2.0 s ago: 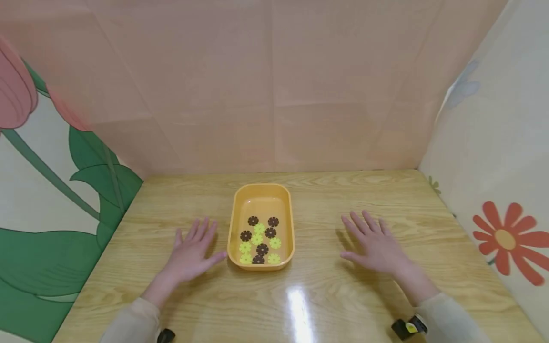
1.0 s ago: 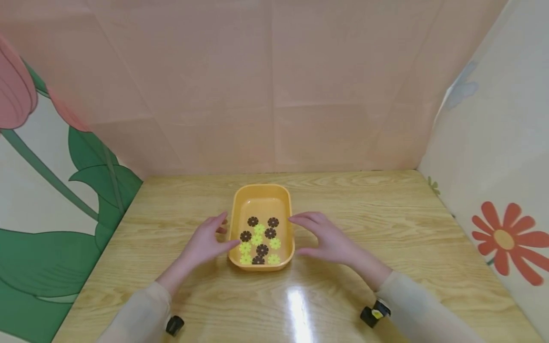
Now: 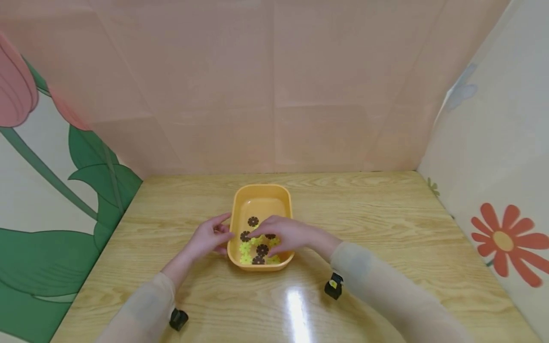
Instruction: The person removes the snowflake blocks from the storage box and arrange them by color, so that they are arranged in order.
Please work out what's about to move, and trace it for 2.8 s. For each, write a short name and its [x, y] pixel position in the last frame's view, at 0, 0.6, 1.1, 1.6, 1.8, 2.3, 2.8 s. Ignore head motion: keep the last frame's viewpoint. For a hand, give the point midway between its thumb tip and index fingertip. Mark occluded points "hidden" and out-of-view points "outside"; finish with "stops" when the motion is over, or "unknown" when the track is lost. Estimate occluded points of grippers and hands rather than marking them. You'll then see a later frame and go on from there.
brown snowflake block: [258, 260] [258, 260] [258, 260] [256, 260] [256, 261] [254, 258] [255, 238]
right hand: [268, 248] [267, 255] [267, 261] [266, 262] [266, 261] [262, 258] [265, 237]

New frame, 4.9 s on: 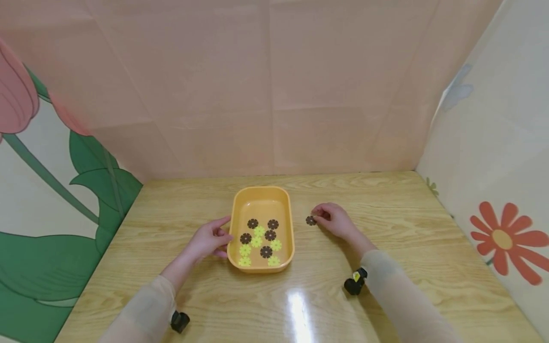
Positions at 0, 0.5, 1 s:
right hand: [324, 216] [317, 212] [285, 215]

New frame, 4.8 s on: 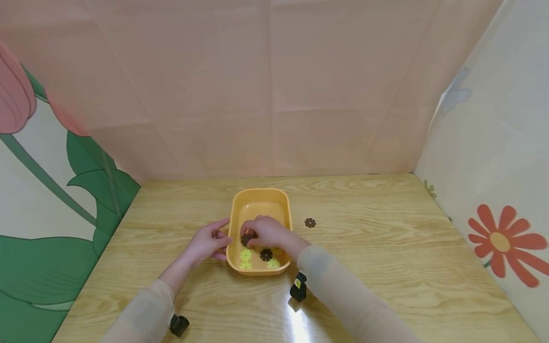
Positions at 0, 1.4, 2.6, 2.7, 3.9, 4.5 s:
brown snowflake block: [246, 239] [319, 221] [324, 222] [323, 222] [323, 224] hidden
right hand: [254, 241] [328, 223] [333, 222] [332, 222] [327, 211] [290, 218]

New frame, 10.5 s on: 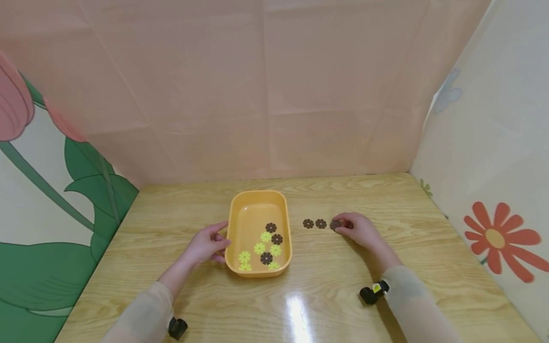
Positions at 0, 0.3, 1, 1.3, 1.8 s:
right hand: [345, 224] [344, 223] [346, 219] [336, 217] [295, 218]

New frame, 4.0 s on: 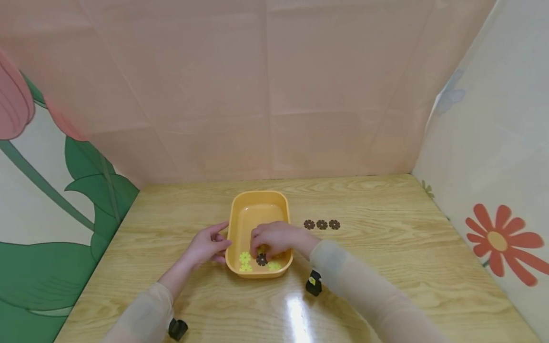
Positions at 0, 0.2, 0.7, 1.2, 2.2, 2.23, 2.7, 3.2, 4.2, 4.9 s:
brown snowflake block: [262, 259] [259, 258] [259, 258] [260, 258] [254, 251] [253, 249] [275, 232] [323, 223] [349, 225] [348, 225]
right hand: [271, 259] [268, 258] [268, 259] [268, 260] [263, 252] [263, 251] [284, 234] [334, 223] [360, 225] [359, 225]

